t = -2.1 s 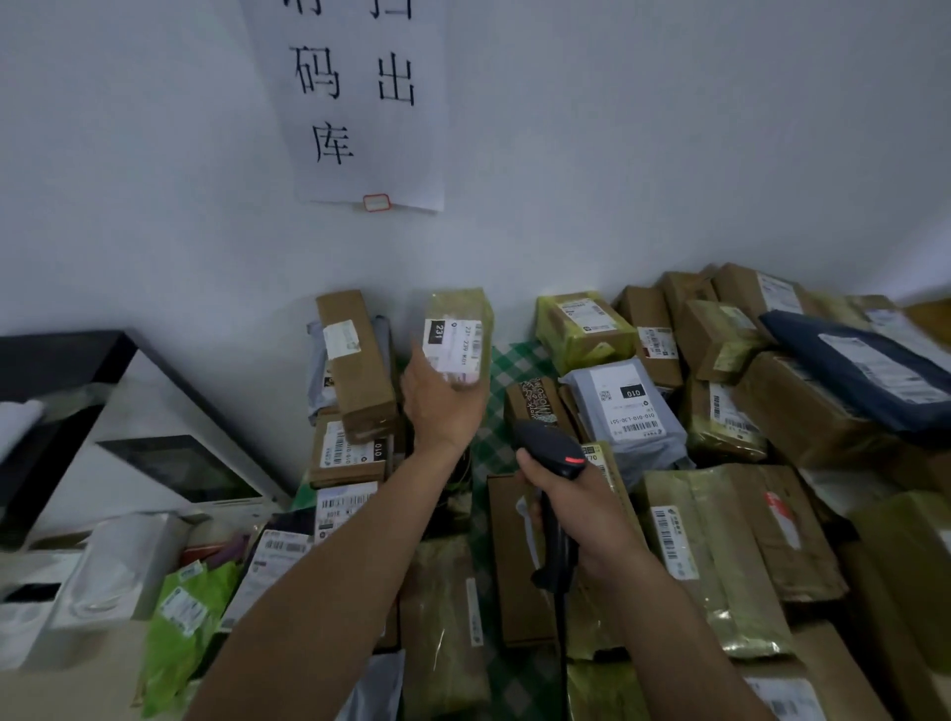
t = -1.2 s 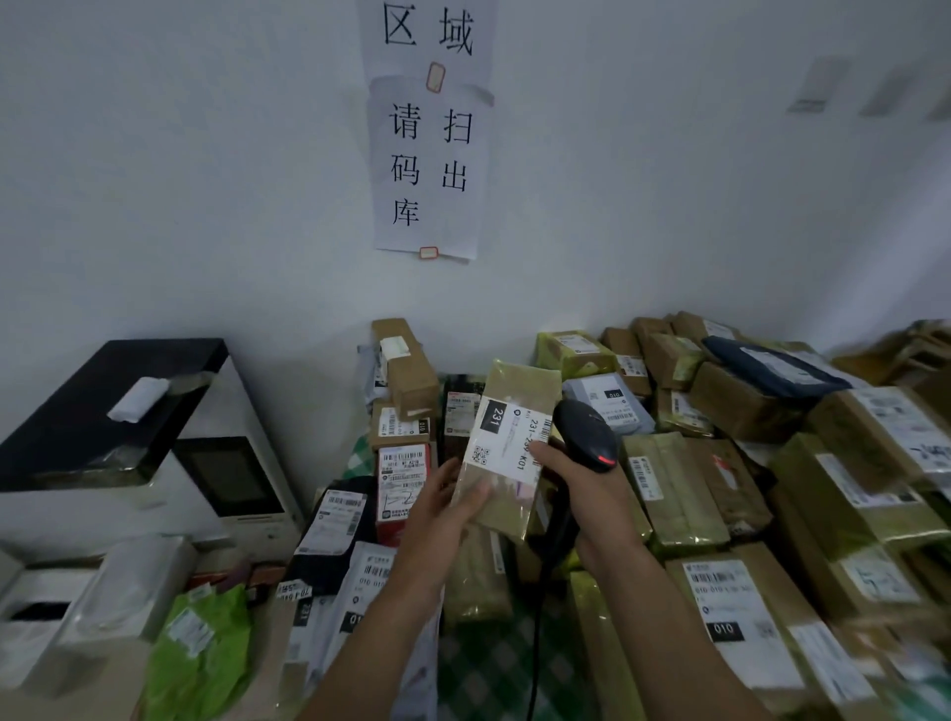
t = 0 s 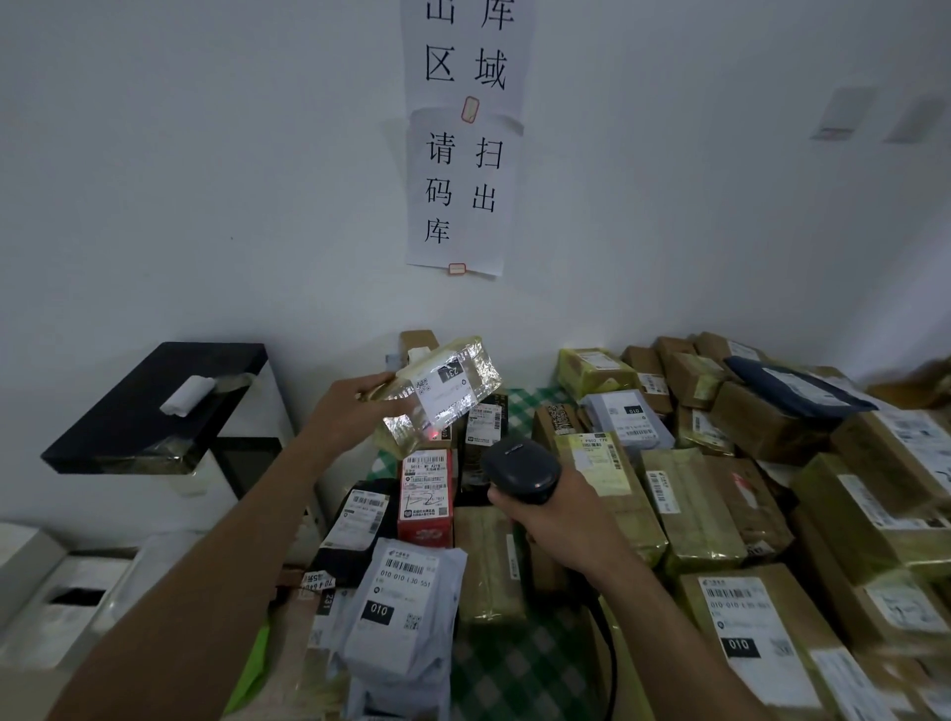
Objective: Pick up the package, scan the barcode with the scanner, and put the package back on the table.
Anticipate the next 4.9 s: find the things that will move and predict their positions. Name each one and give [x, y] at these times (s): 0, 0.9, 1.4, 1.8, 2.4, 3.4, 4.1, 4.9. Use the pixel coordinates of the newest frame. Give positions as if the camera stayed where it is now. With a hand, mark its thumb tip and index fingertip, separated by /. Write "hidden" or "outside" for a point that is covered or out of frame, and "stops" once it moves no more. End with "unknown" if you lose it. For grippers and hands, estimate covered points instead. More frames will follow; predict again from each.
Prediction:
black handheld barcode scanner: [522, 473] [522, 467] [582, 416] [592, 395] [590, 411] [587, 410] [608, 396] [611, 426]
small tan taped box with 231 label: [437, 394] [444, 397] [504, 382] [539, 362] [542, 371] [552, 384] stops
long black patterned package: [483, 436] [483, 436] [483, 436] [483, 436] [483, 436] [504, 394] [546, 353] [520, 460]
left hand: [413, 401]/[396, 370] [416, 403]/[403, 371] [501, 401]/[486, 395] [538, 369]/[531, 378] [550, 380]/[545, 388] [519, 435]/[475, 400] [559, 400]/[528, 356] [504, 427]/[495, 396]
right hand: [489, 492]/[505, 460] [493, 487]/[510, 450] [553, 421]/[561, 411] [567, 394]/[570, 399] [571, 405]/[571, 409] [567, 407]/[566, 414] [574, 396]/[585, 389] [546, 441]/[570, 412]

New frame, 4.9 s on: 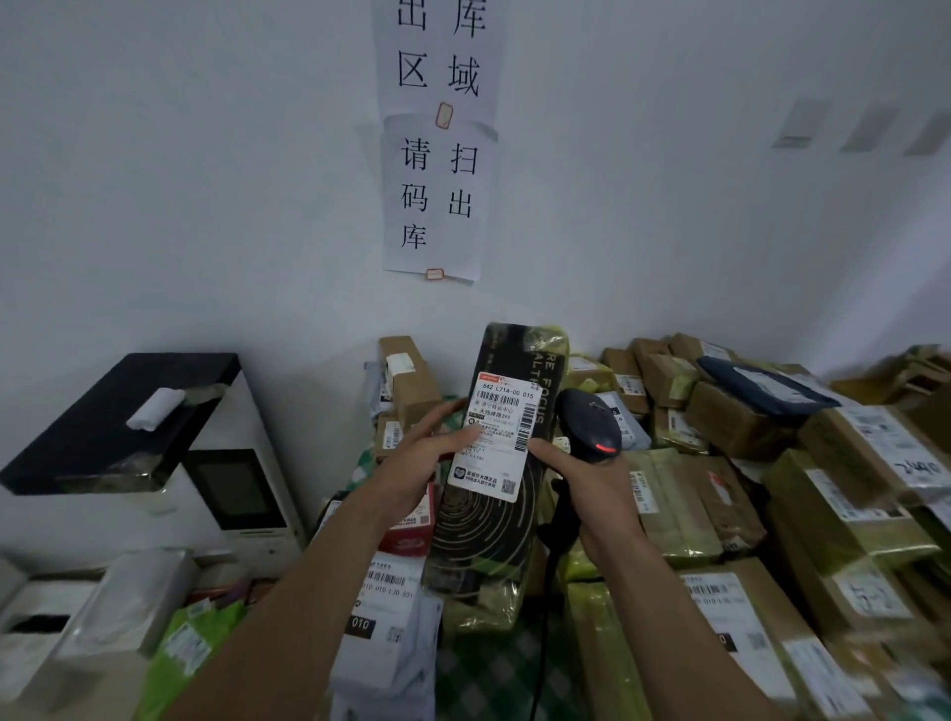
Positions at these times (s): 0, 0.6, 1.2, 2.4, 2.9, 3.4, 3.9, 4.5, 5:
black handheld barcode scanner: [588, 430] [545, 438] [504, 463] [564, 408] [555, 420] [555, 422] [561, 431] [557, 478] [575, 497]
long black patterned package: [498, 468] [428, 412] [413, 410] [492, 365] [503, 394] [495, 410] stops
brown taped box with 010 label: [478, 615] [478, 615] [478, 615] [478, 615] [478, 615] [478, 615] [478, 615] [477, 580] [489, 595]
left hand: [484, 434]/[474, 402] [445, 381]/[438, 343] [429, 387]/[428, 359] [494, 348]/[465, 337] [500, 389]/[483, 384] [510, 457]/[495, 436] [510, 530]/[503, 496] [500, 617]/[506, 508] [513, 585]/[518, 528]
right hand: [525, 447]/[548, 417] [514, 456]/[527, 432] [475, 489]/[494, 469] [538, 413]/[543, 411] [534, 420]/[536, 423] [534, 424]/[536, 433] [538, 435]/[537, 442] [530, 482]/[532, 490] [547, 502]/[550, 505]

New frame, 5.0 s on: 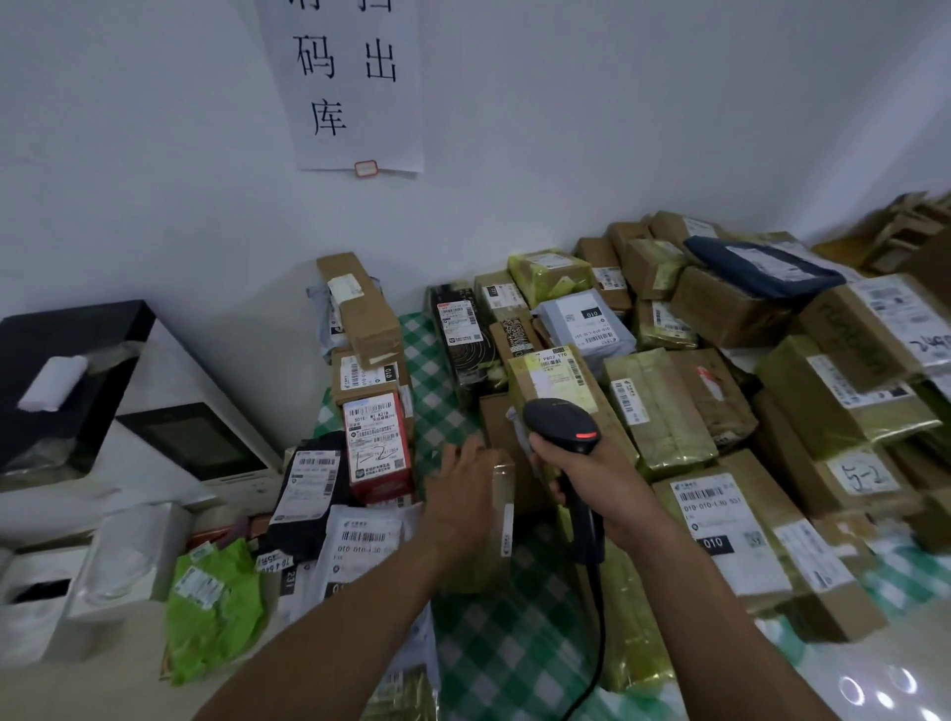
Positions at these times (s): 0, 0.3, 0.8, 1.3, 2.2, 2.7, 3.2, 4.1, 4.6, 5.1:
black handheld barcode scanner: [562, 428] [575, 479] [627, 561] [646, 615] [620, 640] [610, 706] [611, 715] [642, 649] [603, 653] [514, 676]
brown taped box with 010 label: [478, 523] [504, 543] [563, 647] outside outside outside outside outside outside outside
left hand: [501, 516]/[501, 458] [550, 536]/[501, 491] [559, 589]/[482, 525] [596, 681]/[478, 582] [456, 666]/[362, 581] [445, 643]/[364, 563] [450, 640]/[361, 553] [544, 638]/[547, 627] [522, 649]/[514, 623] [438, 616]/[318, 583]
right hand: [530, 438]/[533, 439] [540, 490]/[542, 492] [587, 585]/[593, 567] [594, 681]/[600, 619] [576, 674]/[591, 640] outside/[582, 686] outside/[591, 692] [607, 677]/[610, 642] [573, 687]/[578, 659] [479, 713]/[491, 691]

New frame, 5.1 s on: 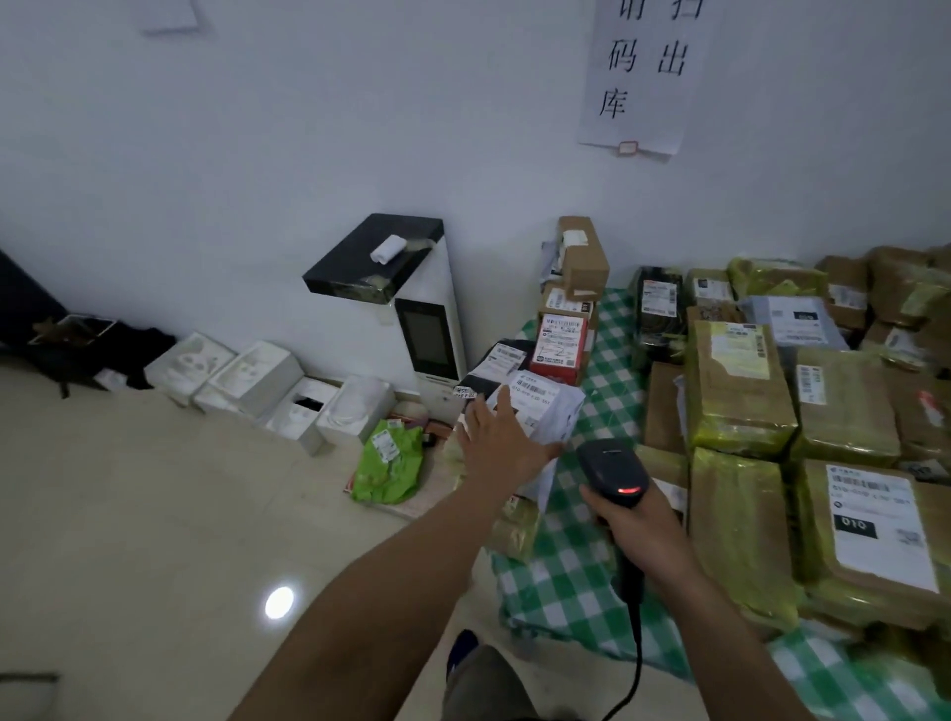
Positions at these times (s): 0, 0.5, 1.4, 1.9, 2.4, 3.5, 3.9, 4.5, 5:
black handheld barcode scanner: [612, 474] [632, 471] [737, 471] [726, 461] [681, 466] [731, 494] [750, 530] [695, 515] [665, 507]
white plastic mailer with 010 label: [535, 407] [537, 395] [680, 450] [642, 423] [639, 405] [670, 487] [707, 495] [708, 485] [708, 485]
white plastic mailer with 010 label: [598, 440] [598, 440] [598, 440] [598, 440] [598, 440] [598, 440] [598, 440] [598, 440] [581, 423]
left hand: [569, 439]/[500, 387] [560, 432]/[499, 396] [625, 452]/[604, 424] [596, 449]/[576, 415] [605, 431]/[565, 398] [603, 496]/[581, 467] [644, 503]/[638, 487] [600, 462]/[570, 430] [565, 471]/[507, 426]
right hand: [578, 485]/[593, 473] [596, 481]/[608, 478] [671, 483]/[692, 451] [679, 464]/[703, 447] [642, 474]/[649, 464] [687, 499]/[696, 490] [707, 532]/[715, 522] [657, 526]/[666, 510] [633, 519]/[643, 505]

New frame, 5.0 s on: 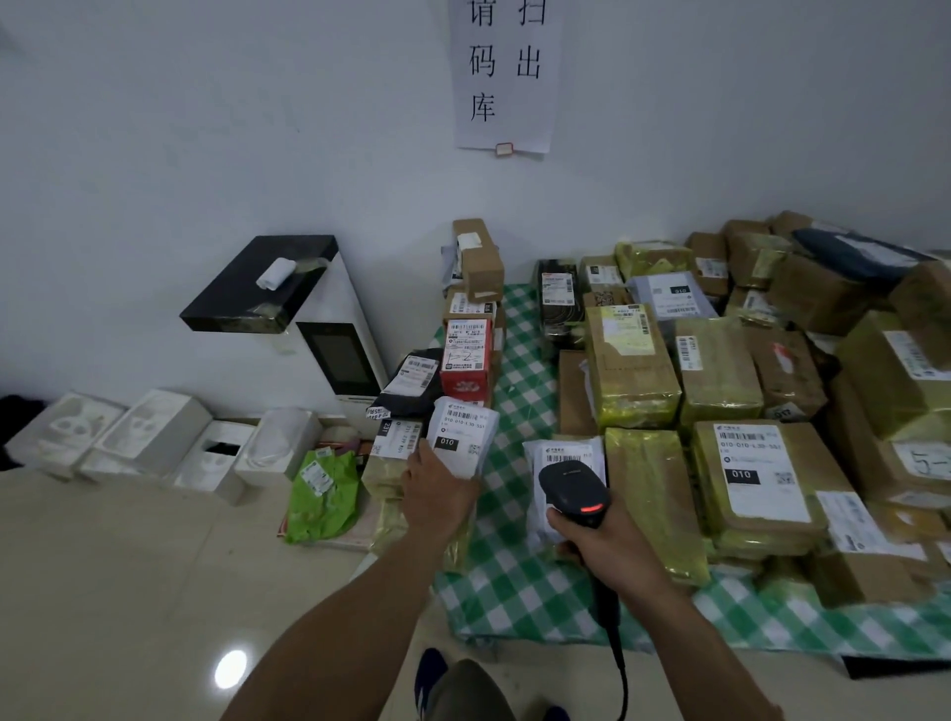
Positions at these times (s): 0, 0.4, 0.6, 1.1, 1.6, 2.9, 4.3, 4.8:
black handheld barcode scanner: [575, 495] [601, 463] [606, 463] [616, 465] [596, 466] [563, 482] [557, 484] [497, 515]
white plastic mailer with 010 label: [459, 442] [529, 446] [556, 453] [562, 478] [513, 462] [478, 456] [502, 489] [463, 498]
left hand: [484, 476]/[421, 442] [542, 500]/[491, 454] [573, 509]/[519, 451] [517, 475]/[504, 451] [499, 464]/[467, 439] [474, 470]/[445, 448] [511, 521]/[510, 502] [484, 544]/[382, 507]
right hand: [547, 514]/[556, 497] [565, 465]/[582, 447] [560, 470]/[581, 444] [570, 498]/[580, 464] [562, 481]/[572, 460] [533, 502]/[536, 492] [534, 503]/[554, 483] [477, 548]/[487, 538]

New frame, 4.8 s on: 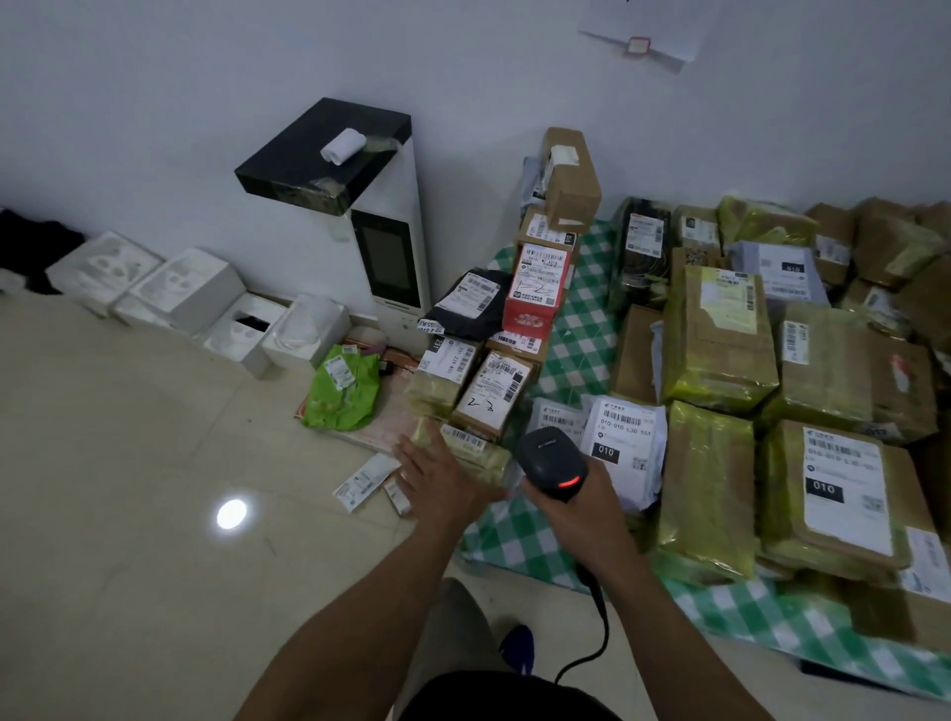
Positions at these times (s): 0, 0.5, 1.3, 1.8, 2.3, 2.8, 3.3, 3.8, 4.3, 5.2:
black handheld barcode scanner: [551, 464] [533, 459] [493, 391] [512, 394] [524, 387] [498, 364] [465, 355] [480, 360] [605, 361] [668, 388]
yellow taped box with 231 label: [459, 453] [439, 476] [361, 366] [404, 348] [410, 335] [401, 283] [402, 266] [427, 272] [527, 276] [623, 326]
left hand: [520, 484]/[422, 423] [495, 509]/[403, 439] [433, 404]/[394, 343] [439, 409]/[436, 351] [451, 400]/[433, 330] [439, 344]/[394, 283] [440, 333]/[394, 270] [450, 342]/[411, 272] [546, 321]/[502, 286] [628, 362]/[567, 336]
right hand: [522, 491]/[535, 485] [501, 473]/[515, 456] [442, 408]/[463, 395] [456, 399]/[492, 382] [482, 393]/[505, 378] [457, 381]/[482, 367] [430, 376]/[449, 363] [448, 379]/[469, 354] [559, 370]/[579, 361] [636, 383]/[643, 381]

